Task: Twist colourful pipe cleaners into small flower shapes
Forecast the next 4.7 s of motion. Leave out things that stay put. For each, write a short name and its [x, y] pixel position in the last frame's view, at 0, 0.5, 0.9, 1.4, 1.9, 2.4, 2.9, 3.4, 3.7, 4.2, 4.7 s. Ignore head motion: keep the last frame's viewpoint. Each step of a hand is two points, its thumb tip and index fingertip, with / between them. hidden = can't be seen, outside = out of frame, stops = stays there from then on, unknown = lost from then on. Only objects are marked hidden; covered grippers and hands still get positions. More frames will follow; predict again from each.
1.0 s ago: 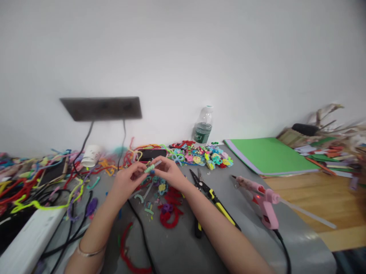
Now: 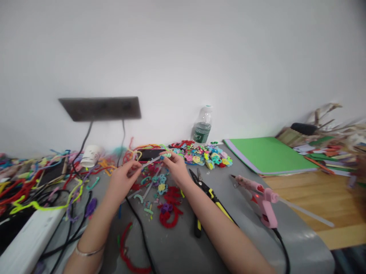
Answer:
mint green pipe cleaner: [168, 155] [152, 167] [151, 168] [149, 166] [149, 166] [149, 167] [149, 166] [150, 168] [151, 165] [151, 168] [151, 172]
translucent thin rod: [149, 163] [124, 189] [93, 222] stops
left hand: [140, 169]/[141, 170] [148, 171]/[150, 165] [146, 169]/[149, 167] [147, 169]/[148, 166] [148, 168]/[147, 166] [147, 166]/[149, 166] [149, 170]/[147, 167] [149, 173]/[148, 169] [150, 169]/[147, 165] [151, 172]/[148, 170] [152, 173]/[150, 170]
right hand: [161, 156]/[160, 155] [153, 164]/[150, 170] [154, 163]/[150, 179] [156, 159]/[148, 170] [151, 167]/[154, 166] [155, 167]/[154, 167] [153, 167]/[153, 167] [153, 170]/[153, 170] [157, 166]/[157, 165] [155, 170]/[155, 171] [153, 172]/[153, 173]

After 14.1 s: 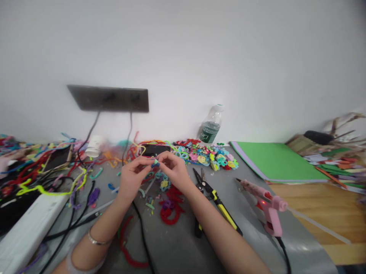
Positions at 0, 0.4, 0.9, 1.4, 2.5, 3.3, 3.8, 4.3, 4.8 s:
mint green pipe cleaner: [156, 161] [157, 162] [155, 166] [153, 163] [156, 165] [153, 164] [153, 166] [155, 173] [156, 163]
left hand: [153, 165]/[154, 163] [153, 166]/[157, 164] [151, 171]/[158, 172] [151, 164]/[147, 154] [156, 167]/[156, 166] [154, 165]/[152, 163] [155, 167]/[155, 165] [154, 175]/[157, 172] [155, 167]/[154, 164]
right hand: [156, 164]/[159, 164] [157, 162]/[159, 164] [157, 164]/[158, 166] [157, 164]/[158, 166] [156, 165]/[157, 167] [156, 166]/[158, 168] [154, 166]/[157, 167] [158, 173]/[159, 174] [157, 163]/[156, 165]

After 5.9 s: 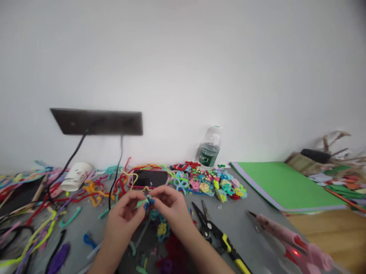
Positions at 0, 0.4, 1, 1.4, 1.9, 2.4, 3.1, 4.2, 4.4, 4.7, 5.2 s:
left hand: [148, 206]/[144, 201] [147, 205]/[143, 199] [147, 203]/[144, 200] [145, 201]/[142, 202] [147, 202]/[144, 202] [147, 204]/[145, 204] [149, 205]/[145, 204] [144, 199]/[146, 203] [145, 196]/[144, 199] [148, 198]/[146, 200] [150, 202]/[147, 198]
right hand: [148, 201]/[149, 198] [150, 204]/[147, 200] [148, 203]/[150, 202] [149, 201]/[151, 204] [147, 205]/[150, 203] [153, 201]/[152, 204] [152, 201]/[152, 204] [149, 203]/[149, 207] [147, 205]/[152, 200] stops

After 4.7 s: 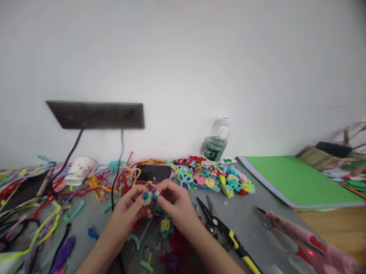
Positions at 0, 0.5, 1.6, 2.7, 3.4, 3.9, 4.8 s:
left hand: [151, 195]/[150, 196] [153, 198]/[150, 194] [150, 203]/[152, 200] [151, 201]/[152, 200] [150, 200]/[152, 199] [151, 202]/[154, 201] [150, 199]/[150, 196]
right hand: [153, 197]/[157, 197] [151, 198]/[155, 196] [155, 197]/[155, 204] [160, 197]/[156, 194] stops

